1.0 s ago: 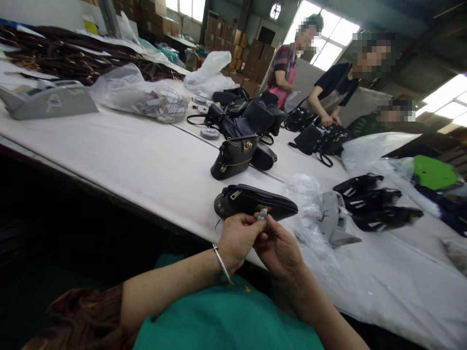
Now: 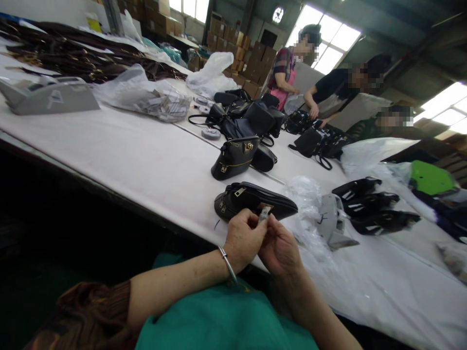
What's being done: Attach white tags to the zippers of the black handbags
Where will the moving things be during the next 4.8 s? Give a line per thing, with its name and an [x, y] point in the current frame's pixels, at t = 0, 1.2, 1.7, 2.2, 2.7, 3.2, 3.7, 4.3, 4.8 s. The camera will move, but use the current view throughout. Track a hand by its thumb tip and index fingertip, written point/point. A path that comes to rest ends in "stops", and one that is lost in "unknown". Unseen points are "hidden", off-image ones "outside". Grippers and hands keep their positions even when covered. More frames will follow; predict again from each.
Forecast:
black handbag with gold zippers: [254, 201] [259, 199] [259, 200] [274, 203] [286, 203] [277, 208] [278, 208] [278, 208] [272, 212]
small white tag: [264, 214] [248, 204] [248, 204] [248, 204] [248, 204] [248, 204] [248, 204] [248, 204] hidden
small white tag: hidden hidden hidden hidden hidden hidden hidden [319, 221] [281, 192]
left hand: [268, 219]/[262, 226] [242, 193]/[237, 174] [245, 198]/[238, 185] [253, 216]/[255, 198] [274, 205]/[282, 202] [267, 199]/[264, 195] [268, 199]/[262, 195] [267, 199]/[264, 196] [267, 200]/[270, 199]
right hand: [269, 214]/[262, 212] [275, 225]/[275, 221] [270, 226]/[264, 223] [268, 207]/[266, 201] [286, 210]/[277, 203] [309, 211]/[306, 204] [305, 228]/[302, 228] [320, 226]/[317, 226] [284, 198]/[279, 198]

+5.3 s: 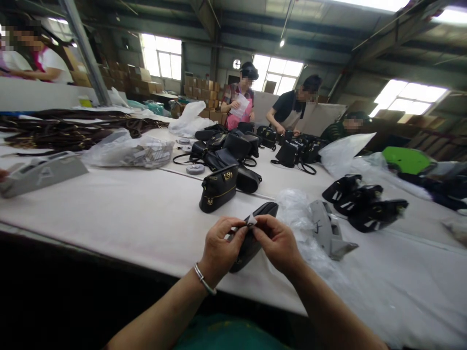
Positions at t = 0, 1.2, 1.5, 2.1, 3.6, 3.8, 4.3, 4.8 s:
left hand: [245, 228]/[247, 225] [248, 224]/[251, 225] [248, 226]/[251, 224] [248, 225]/[251, 225] [249, 227]/[255, 224] [248, 228]/[256, 225] [248, 226]/[251, 226] [251, 238]/[258, 225]

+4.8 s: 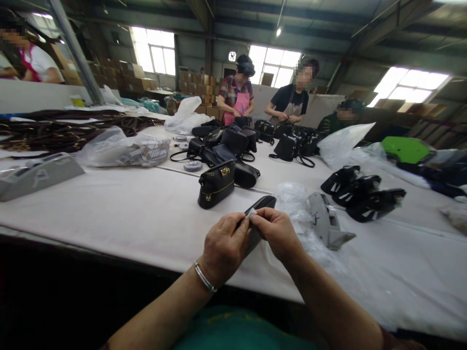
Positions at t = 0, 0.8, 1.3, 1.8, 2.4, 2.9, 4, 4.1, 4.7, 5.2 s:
left hand: [248, 232]/[254, 219] [248, 221]/[249, 221] [247, 219]/[248, 220] [248, 218]/[244, 215] [248, 217]/[243, 212] [248, 217]/[247, 218] [244, 222]/[247, 220] [243, 223]/[247, 220] [245, 221]/[249, 222] [244, 225]/[250, 221]
right hand: [250, 213]/[250, 220] [251, 215]/[249, 219] [263, 217]/[260, 209] [353, 218]/[351, 223] [355, 238]/[353, 241] [329, 239]/[327, 239] [249, 219]/[247, 221] [249, 219]/[247, 222] [255, 220]/[246, 220] [262, 220]/[261, 223]

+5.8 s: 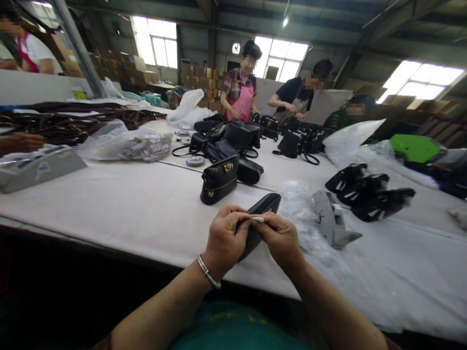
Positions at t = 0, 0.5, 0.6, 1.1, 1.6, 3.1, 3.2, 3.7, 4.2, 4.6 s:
small white tag: [257, 219] [257, 217] [257, 216] [253, 217] [257, 211] [259, 219] [259, 219] [258, 212] [254, 208] [254, 208]
left hand: [249, 220]/[253, 219] [249, 217]/[243, 197] [250, 219]/[251, 197] [250, 220]/[253, 220] [255, 237]/[261, 229] [247, 225]/[244, 209] [248, 221]/[247, 213] [250, 216]/[253, 212] [234, 226]/[236, 214] [238, 254]/[238, 252]
right hand: [255, 221]/[250, 222] [253, 219]/[249, 222] [254, 220]/[250, 221] [257, 214]/[256, 228] [258, 209]/[259, 227] [276, 224]/[270, 217] [269, 229]/[264, 225] [263, 218]/[255, 212] [274, 244]/[267, 233] [250, 261]/[243, 253]

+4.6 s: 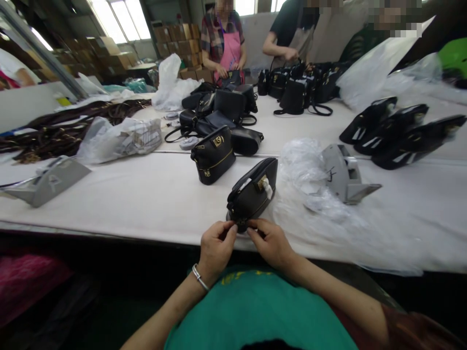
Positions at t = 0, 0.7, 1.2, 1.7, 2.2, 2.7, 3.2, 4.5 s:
small white tag: hidden hidden hidden hidden [327, 184] [252, 225] [247, 224] [236, 224]
left hand: [237, 227]/[237, 225] [241, 225]/[241, 229] [241, 220]/[241, 218] [239, 220]/[240, 218] [241, 220]/[240, 218] [246, 221]/[242, 222] [247, 222]/[242, 223] [234, 225]/[228, 211]
right hand: [250, 231]/[243, 225] [252, 222]/[248, 222] [255, 213]/[250, 212] [318, 189]/[313, 186] [328, 187]/[324, 189] [258, 223]/[254, 223] [252, 224]/[250, 227] [239, 224]/[239, 228]

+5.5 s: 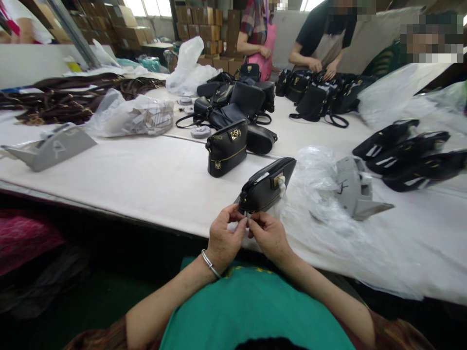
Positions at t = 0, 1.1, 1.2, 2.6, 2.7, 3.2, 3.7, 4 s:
left hand: [245, 220]/[239, 204] [244, 225]/[245, 207] [243, 228]/[246, 210] [249, 218]/[246, 223] stops
right hand: [248, 220]/[248, 224] [246, 214]/[246, 225] [247, 215]/[246, 225] [251, 216]/[248, 225] [250, 216]/[247, 225] [249, 214]/[247, 222] [250, 214]/[248, 221] [334, 203]/[331, 199]

